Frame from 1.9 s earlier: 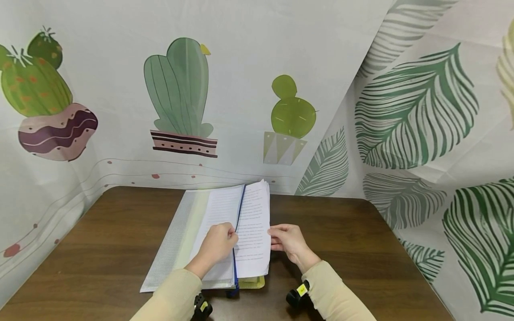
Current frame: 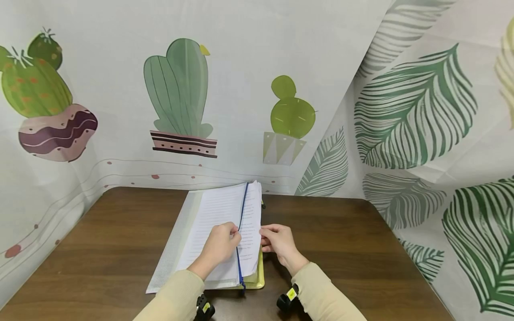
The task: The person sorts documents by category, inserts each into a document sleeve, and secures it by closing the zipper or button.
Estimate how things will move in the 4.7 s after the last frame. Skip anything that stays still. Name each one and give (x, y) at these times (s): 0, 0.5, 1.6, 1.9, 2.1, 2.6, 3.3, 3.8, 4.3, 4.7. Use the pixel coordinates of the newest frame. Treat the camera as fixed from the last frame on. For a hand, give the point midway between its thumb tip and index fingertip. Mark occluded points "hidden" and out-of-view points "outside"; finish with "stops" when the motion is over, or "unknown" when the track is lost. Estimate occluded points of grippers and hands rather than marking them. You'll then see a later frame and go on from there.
clear document sleeve with blue zipper: (202, 239) (203, 239) (206, 238) (206, 238) (207, 237) (208, 237) (208, 237) (208, 236) (212, 237) (218, 238)
white printed paper document: (223, 232) (219, 232) (213, 233) (212, 232) (211, 232) (210, 233) (209, 233) (209, 234) (212, 234) (219, 235)
left hand: (238, 234) (239, 233) (240, 233) (242, 234) (242, 233) (243, 233) (241, 231) (241, 232) (245, 234) (252, 238)
right hand: (260, 231) (256, 230) (251, 231) (250, 230) (248, 230) (247, 229) (252, 233) (246, 261) (251, 283) (260, 283)

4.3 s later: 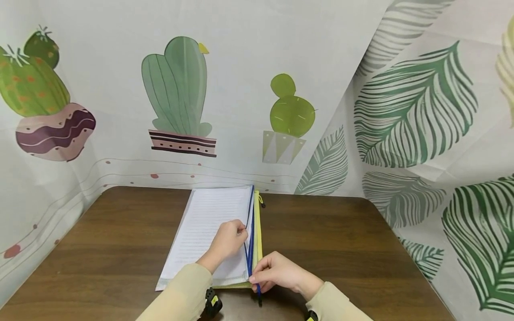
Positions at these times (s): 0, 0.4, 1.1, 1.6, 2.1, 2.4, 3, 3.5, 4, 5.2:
clear document sleeve with blue zipper: (211, 236) (218, 237) (224, 238) stops
white printed paper document: (212, 234) (218, 234) (224, 235) stops
left hand: (245, 233) (252, 237) (264, 264) stops
right hand: (251, 282) (260, 282) (272, 293) (274, 293) (274, 290) (273, 288) (271, 283) (270, 278) (270, 272) (269, 261)

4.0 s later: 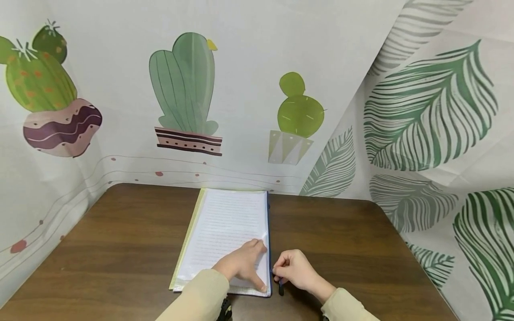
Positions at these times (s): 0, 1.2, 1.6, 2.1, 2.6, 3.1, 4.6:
right hand: (275, 274) (274, 263) (274, 260) (274, 256) (274, 252) (273, 247) (273, 236)

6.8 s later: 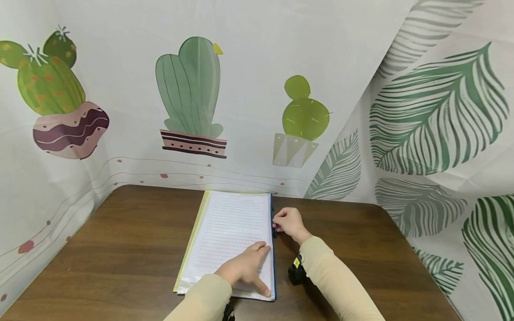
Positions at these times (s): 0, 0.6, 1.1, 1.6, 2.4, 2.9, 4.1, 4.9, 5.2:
right hand: (275, 220) (275, 215) (275, 212) (274, 209) (273, 198) (273, 194) (274, 188) (272, 213) (269, 221)

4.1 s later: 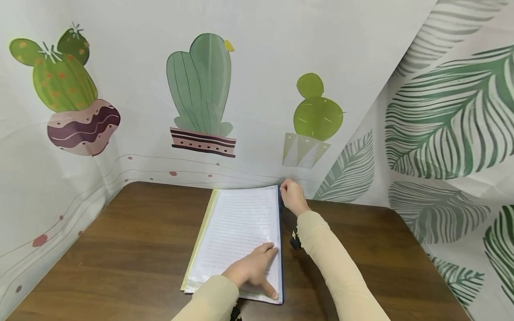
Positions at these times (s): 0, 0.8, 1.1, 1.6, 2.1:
clear document sleeve with blue zipper: (240, 240) (239, 242) (240, 243) (251, 242) hidden
white printed paper document: (240, 237) (240, 237) (240, 241) (251, 240) hidden
left hand: (279, 273) (261, 245) (227, 236) (223, 222) unknown
right hand: (283, 189) (281, 213) (278, 222) (286, 214) unknown

